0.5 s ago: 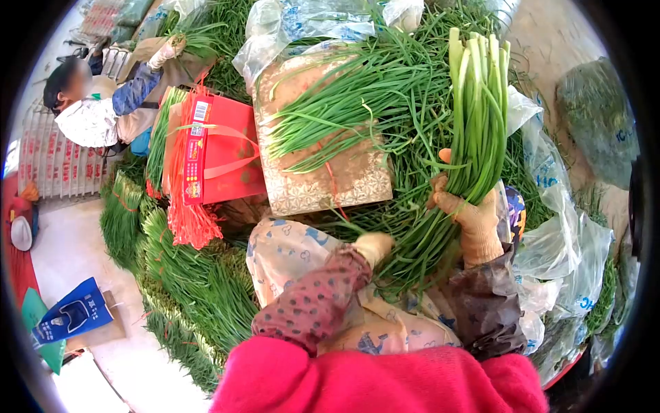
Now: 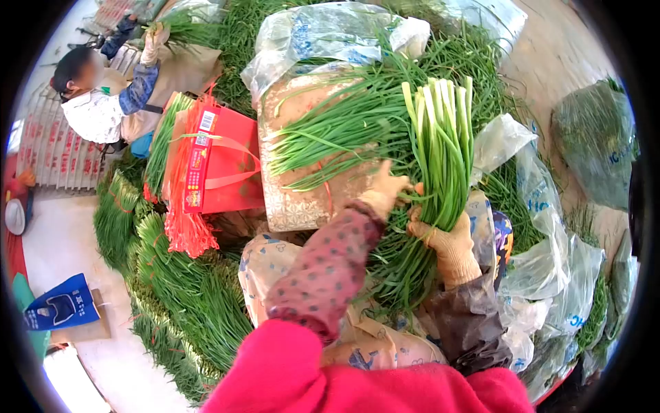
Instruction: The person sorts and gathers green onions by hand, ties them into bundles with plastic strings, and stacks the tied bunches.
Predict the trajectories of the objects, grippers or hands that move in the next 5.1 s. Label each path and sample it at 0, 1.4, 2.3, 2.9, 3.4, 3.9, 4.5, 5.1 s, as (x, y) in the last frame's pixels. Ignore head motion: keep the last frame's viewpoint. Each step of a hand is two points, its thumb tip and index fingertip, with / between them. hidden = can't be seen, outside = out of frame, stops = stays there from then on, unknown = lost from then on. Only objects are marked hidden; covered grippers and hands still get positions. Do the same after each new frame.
bunch of green onions with long pale stems: (441, 170) (347, 128) (339, 124) stops
large clear plastic bag with blue lettering: (531, 206) (531, 206) (531, 206) (498, 213) (509, 196) (494, 177) (484, 171) (509, 188)
bunch of leafy green onions: hidden hidden hidden hidden hidden hidden (474, 164) (514, 187)
left hand: (405, 178)/(394, 164) (330, 198)/(323, 186) (292, 174)/(289, 123) (426, 157)/(465, 127) (476, 162)/(479, 143) (469, 110)/(474, 96) (470, 114)/(480, 98) (517, 139)/(518, 131)
right hand: (413, 224)/(420, 202) (333, 138)/(310, 114) (355, 134)/(345, 122) (516, 237)/(514, 232) (582, 191)/(581, 186) (497, 149)/(498, 138) (482, 149)/(484, 141) (505, 196)/(517, 174)

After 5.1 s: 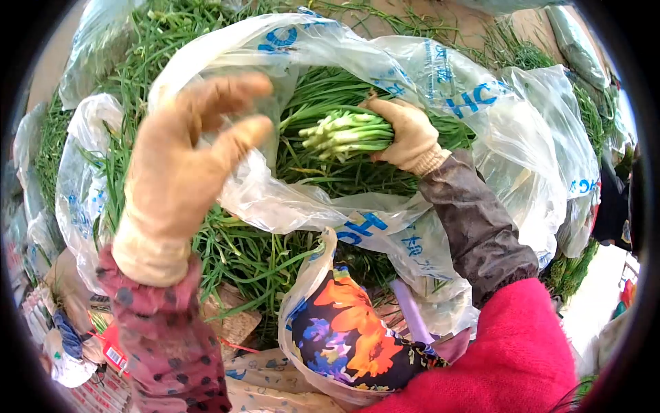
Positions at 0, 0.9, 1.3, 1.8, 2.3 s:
bunch of leafy green onions: (376, 129) (360, 178) (364, 158) hidden hidden
left hand: (257, 124)/(258, 91) (318, 182)/(342, 183) (235, 294)/(255, 248) (243, 398)/(247, 369) outside
right hand: (373, 154)/(363, 106) (335, 204)/(309, 178) (374, 180)/(364, 150) unknown

